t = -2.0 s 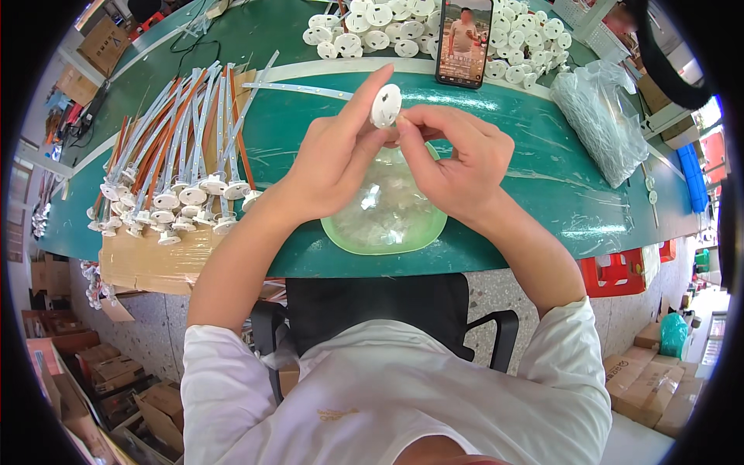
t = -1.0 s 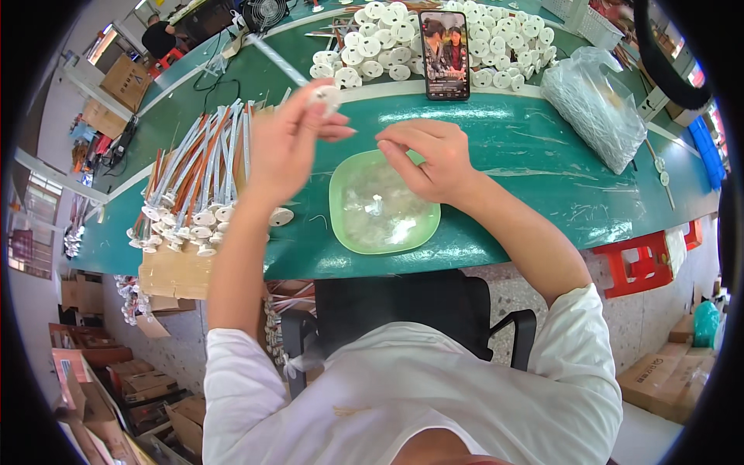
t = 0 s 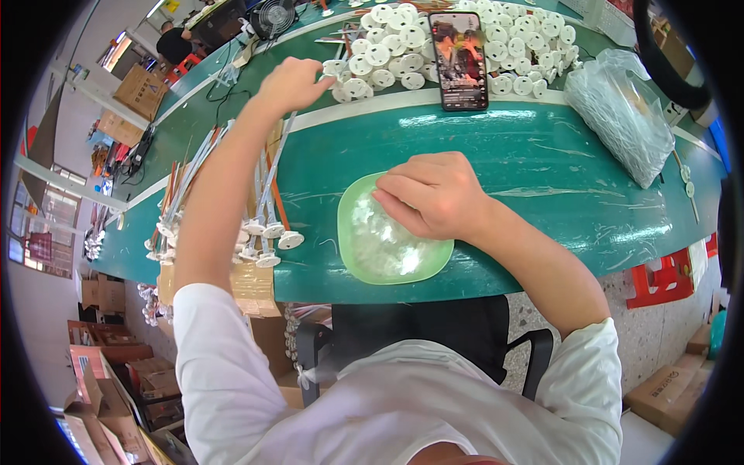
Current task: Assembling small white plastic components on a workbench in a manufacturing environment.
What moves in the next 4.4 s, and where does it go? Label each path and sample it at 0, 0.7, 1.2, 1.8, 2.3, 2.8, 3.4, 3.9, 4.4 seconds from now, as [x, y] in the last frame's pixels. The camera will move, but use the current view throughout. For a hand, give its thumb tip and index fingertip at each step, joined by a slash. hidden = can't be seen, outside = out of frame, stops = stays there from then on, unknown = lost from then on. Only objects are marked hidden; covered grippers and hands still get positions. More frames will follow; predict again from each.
LED strip with round white base: [332, 71] [227, 126] [386, 157] [381, 158] [388, 153] [388, 156] [379, 142] [369, 138] [379, 140]
left hand: [337, 82]/[325, 71] [225, 110]/[230, 109] [364, 141]/[402, 134] [394, 170]/[394, 135] [380, 164]/[394, 132] [384, 164]/[383, 151] [374, 146]/[374, 132] [358, 131]/[367, 125] [367, 139]/[376, 128]
right hand: [386, 192]/[391, 187] [377, 195]/[383, 194] [402, 172]/[405, 158] [406, 160]/[394, 146] [403, 160]/[394, 143] [406, 166]/[403, 156] [402, 161]/[408, 150] [400, 237]/[393, 229] [393, 219]/[392, 213]

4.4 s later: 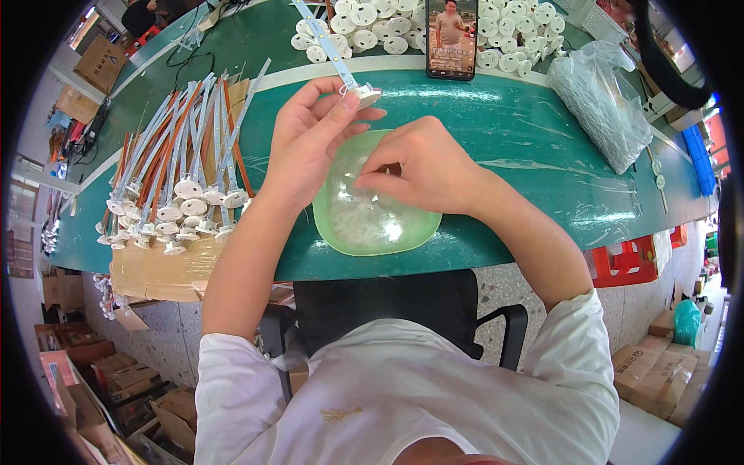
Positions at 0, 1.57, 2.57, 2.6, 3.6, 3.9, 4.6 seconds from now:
LED strip with round white base: [364, 96] [346, 97] [336, 88] [340, 88] [374, 108] [373, 102] [344, 91]
left hand: [353, 93]/[360, 85] [313, 92]/[340, 75] [296, 89]/[335, 64] [301, 89]/[336, 63] [351, 102]/[371, 96] [361, 101]/[353, 80] [348, 97]/[349, 67]
right hand: [372, 184]/[371, 178] [366, 147]/[364, 139] [382, 137]/[383, 131] [385, 134]/[387, 128] [390, 128]/[386, 121] [384, 130]/[380, 124] [397, 115]/[392, 109]

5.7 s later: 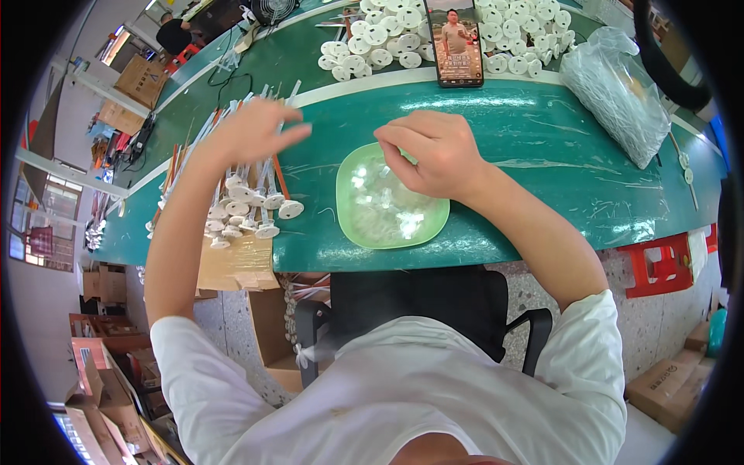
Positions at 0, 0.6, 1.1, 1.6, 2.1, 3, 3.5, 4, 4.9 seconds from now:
LED strip with round white base: hidden [348, 44] [345, 72] [340, 94] [375, 128] [378, 135] [370, 138] [368, 129] [371, 131]
LED strip with round white base: hidden hidden [352, 93] [358, 97] [391, 117] [402, 118] hidden hidden [401, 113]
left hand: [304, 136]/[297, 120] [355, 46]/[344, 46] [346, 71]/[341, 64] [344, 93]/[342, 80] [372, 134]/[373, 116] [361, 147]/[367, 122] [361, 141]/[350, 114] [360, 140]/[368, 113] [362, 133]/[379, 120]
right hand: [393, 140]/[387, 134] [392, 147]/[385, 141] [390, 145]/[385, 139] [393, 126]/[390, 112] [400, 124]/[383, 105] [407, 121]/[395, 100] [392, 144]/[390, 133] [390, 132]/[387, 118] [390, 136]/[385, 127]

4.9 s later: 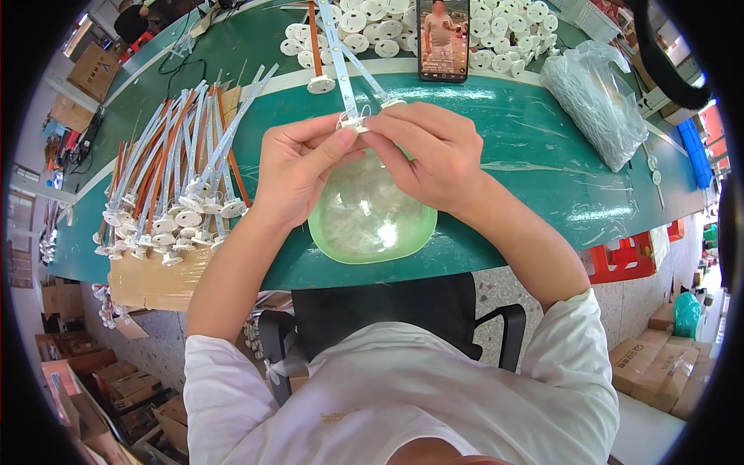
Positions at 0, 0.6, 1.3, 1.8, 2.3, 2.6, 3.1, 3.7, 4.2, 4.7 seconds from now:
LED strip with round white base: [355, 126] [340, 117] [342, 116] [362, 112] [371, 118] [358, 112] [366, 118] [361, 120] [180, 174] hidden
LED strip with round white base: [393, 105] [393, 105] [393, 105] [393, 105] [393, 105] [393, 105] [393, 105] [393, 105] [384, 109] [365, 95]
left hand: [343, 128]/[361, 113] [348, 126]/[355, 99] [344, 119]/[352, 94] [359, 140]/[361, 85] [369, 146]/[365, 88] [359, 138]/[355, 85] [358, 143]/[363, 90] [358, 141]/[363, 92] [175, 175]/[185, 159] [230, 136]/[226, 90]
right hand: [376, 132]/[375, 122] [375, 160]/[376, 146] [363, 185]/[358, 173] [380, 131]/[376, 118] [377, 141]/[377, 130] [370, 140]/[358, 119] [375, 138]/[376, 126] [368, 134]/[368, 126] [403, 103]/[385, 79] [385, 100]/[373, 79]

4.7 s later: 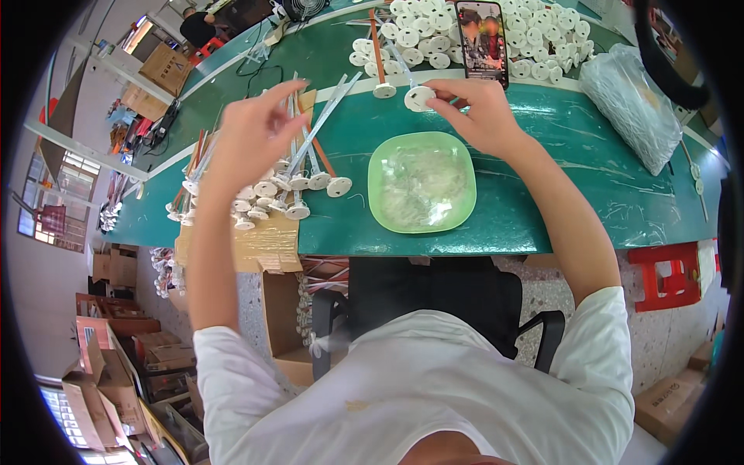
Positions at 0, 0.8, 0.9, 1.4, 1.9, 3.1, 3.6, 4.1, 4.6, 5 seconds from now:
LED strip with round white base: [420, 99] [416, 120] [419, 124] [415, 123] [413, 125] [398, 114] [392, 114] [377, 106] [411, 111] [419, 114]
left hand: [310, 124]/[307, 89] [412, 135]/[425, 94] [414, 136]/[430, 97] [414, 138]/[425, 103] [421, 136]/[435, 100] [409, 123]/[416, 96] [416, 129]/[410, 94] [406, 124]/[396, 85] [414, 132]/[413, 82] [415, 144]/[416, 87]
right hand: [436, 103]/[426, 86] [429, 134]/[426, 114] [426, 134]/[427, 115] [429, 131]/[428, 121] [424, 128]/[425, 121] [424, 173]/[423, 169] [426, 139]/[427, 129] [423, 130]/[424, 122] [431, 124]/[430, 120] [432, 127]/[428, 123]

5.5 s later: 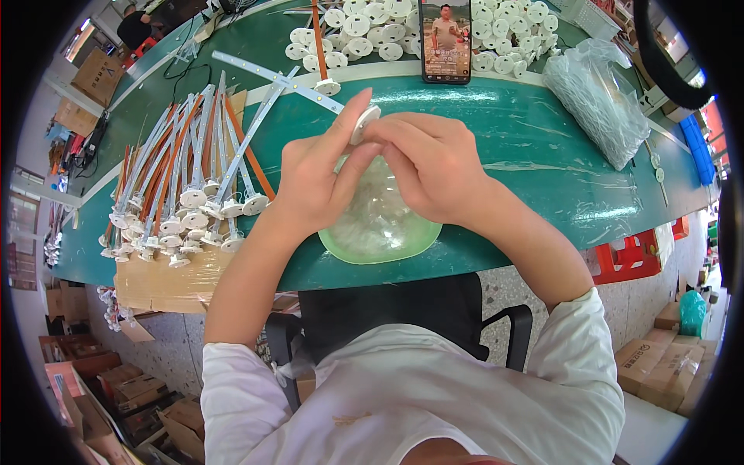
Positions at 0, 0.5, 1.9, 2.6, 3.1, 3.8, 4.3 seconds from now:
LED strip with round white base: [365, 123] [312, 101] hidden hidden hidden hidden hidden
LED strip with round white base: [327, 87] hidden [359, 97] [359, 142] [345, 125] [344, 126] [329, 118]
left hand: [372, 146]/[370, 87] [311, 117]/[316, 71] [368, 109]/[360, 86] [375, 152]/[379, 112] [361, 128]/[360, 103] [358, 142]/[352, 111] [366, 137]/[352, 99]
right hand: [388, 143]/[375, 132] [397, 116]/[386, 105] [382, 112]/[385, 93] [380, 138]/[372, 128] [363, 211]/[360, 176] [375, 206]/[370, 198] [384, 121]/[377, 122]

